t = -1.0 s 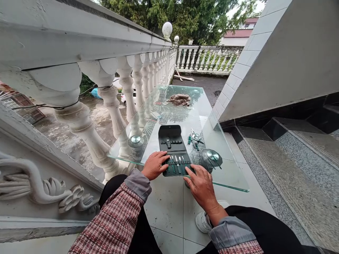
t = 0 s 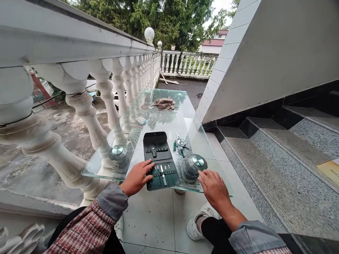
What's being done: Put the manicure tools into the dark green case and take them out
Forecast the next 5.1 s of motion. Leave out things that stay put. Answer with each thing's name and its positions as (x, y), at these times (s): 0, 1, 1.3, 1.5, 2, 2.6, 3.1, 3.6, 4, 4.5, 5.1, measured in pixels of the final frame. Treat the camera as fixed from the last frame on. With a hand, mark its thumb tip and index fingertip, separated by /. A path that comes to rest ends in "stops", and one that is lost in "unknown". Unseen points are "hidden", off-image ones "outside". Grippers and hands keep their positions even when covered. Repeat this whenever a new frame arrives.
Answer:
slim silver-tipped manicure tool: hidden (201, 183) (196, 179) (168, 181) (160, 183) (159, 183) (158, 184) (156, 182) (155, 178) stops
left hand: (151, 175)/(154, 164) (149, 163)/(151, 162) (150, 165)/(152, 165) (151, 168)/(151, 168) (150, 175)/(151, 172) (151, 175)/(152, 173) (151, 175)/(152, 173) (151, 175)/(152, 173) (150, 175)/(153, 170) stops
right hand: (199, 178)/(197, 172) (210, 196)/(205, 189) (203, 188)/(200, 184) (179, 189)/(172, 183) (167, 196)/(162, 191) (166, 195)/(161, 191) (164, 199)/(159, 195) (158, 191)/(156, 190) (156, 182)/(158, 174) (153, 190)/(153, 183) (150, 192)/(150, 182)

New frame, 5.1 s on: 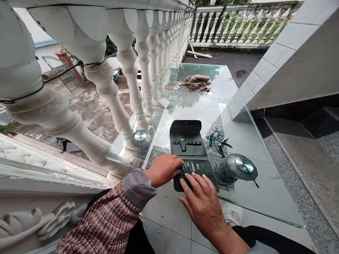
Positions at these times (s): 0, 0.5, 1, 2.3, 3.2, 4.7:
left hand: (179, 171)/(182, 166) (179, 171)/(182, 165) (179, 171)/(183, 166) (178, 171)/(182, 166) (191, 166)/(192, 166) (188, 174)/(190, 172)
right hand: (180, 194)/(179, 181) (212, 186)/(212, 171) (226, 189)/(219, 178) (244, 182)/(240, 166) (263, 192)/(259, 180) (252, 194)/(253, 180)

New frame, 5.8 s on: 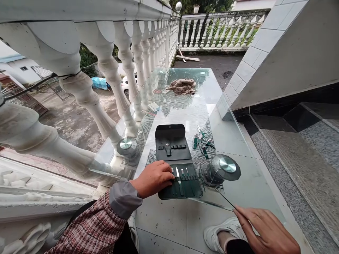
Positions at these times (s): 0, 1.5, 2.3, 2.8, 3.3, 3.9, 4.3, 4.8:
slim dark green manicure tool: (227, 200) (185, 188) (183, 187) (183, 186) (183, 184) (182, 180) stops
right hand: (239, 215)/(232, 209) (200, 205)/(190, 194) (188, 203)/(183, 193) (190, 203)/(182, 194) (185, 198)/(185, 190) (185, 196)/(183, 187) (187, 198)/(184, 185) (186, 201)/(183, 188)

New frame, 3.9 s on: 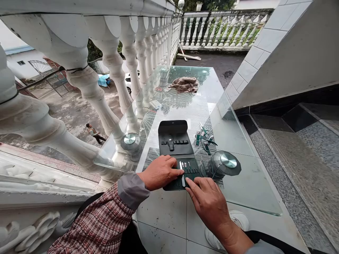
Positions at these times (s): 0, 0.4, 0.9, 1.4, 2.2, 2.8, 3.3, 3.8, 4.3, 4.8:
slim dark green manicure tool: (185, 174) (185, 173) (186, 173) (186, 174) (203, 194) (184, 185) (181, 182) (181, 178) (181, 175) (181, 173)
left hand: (179, 174)/(182, 173) (179, 174)/(182, 173) (179, 174)/(182, 173) (179, 175)/(184, 171) (171, 162)/(175, 160) (173, 165)/(175, 164) stops
right hand: (189, 188)/(186, 180) (191, 190)/(188, 178) (189, 192)/(186, 181) (194, 191)/(192, 176) (218, 201)/(213, 194) (197, 211)/(182, 200) (191, 204)/(179, 196) (185, 189)/(180, 188) (190, 186)/(186, 178) (182, 191)/(180, 183)

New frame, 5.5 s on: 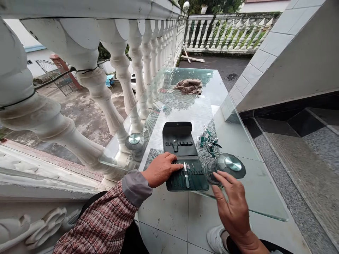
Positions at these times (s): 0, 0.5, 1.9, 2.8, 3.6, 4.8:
thin green manicure pick: (207, 171) (207, 171) (198, 183) (195, 182) (223, 187) (213, 185)
right hand: (216, 187)/(214, 173) (213, 185)/(210, 172) (217, 211)/(200, 198) (202, 201)/(195, 197) (222, 188)/(215, 173) (227, 208)/(216, 197)

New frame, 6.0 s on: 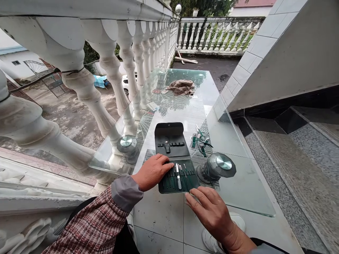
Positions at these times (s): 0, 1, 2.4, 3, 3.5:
thin green manicure pick: (187, 183) (187, 180) (188, 175) stops
right hand: (190, 201)/(186, 196) (191, 194)/(186, 185) (192, 186)/(188, 175) (194, 187)/(187, 178) (197, 189)/(192, 178)

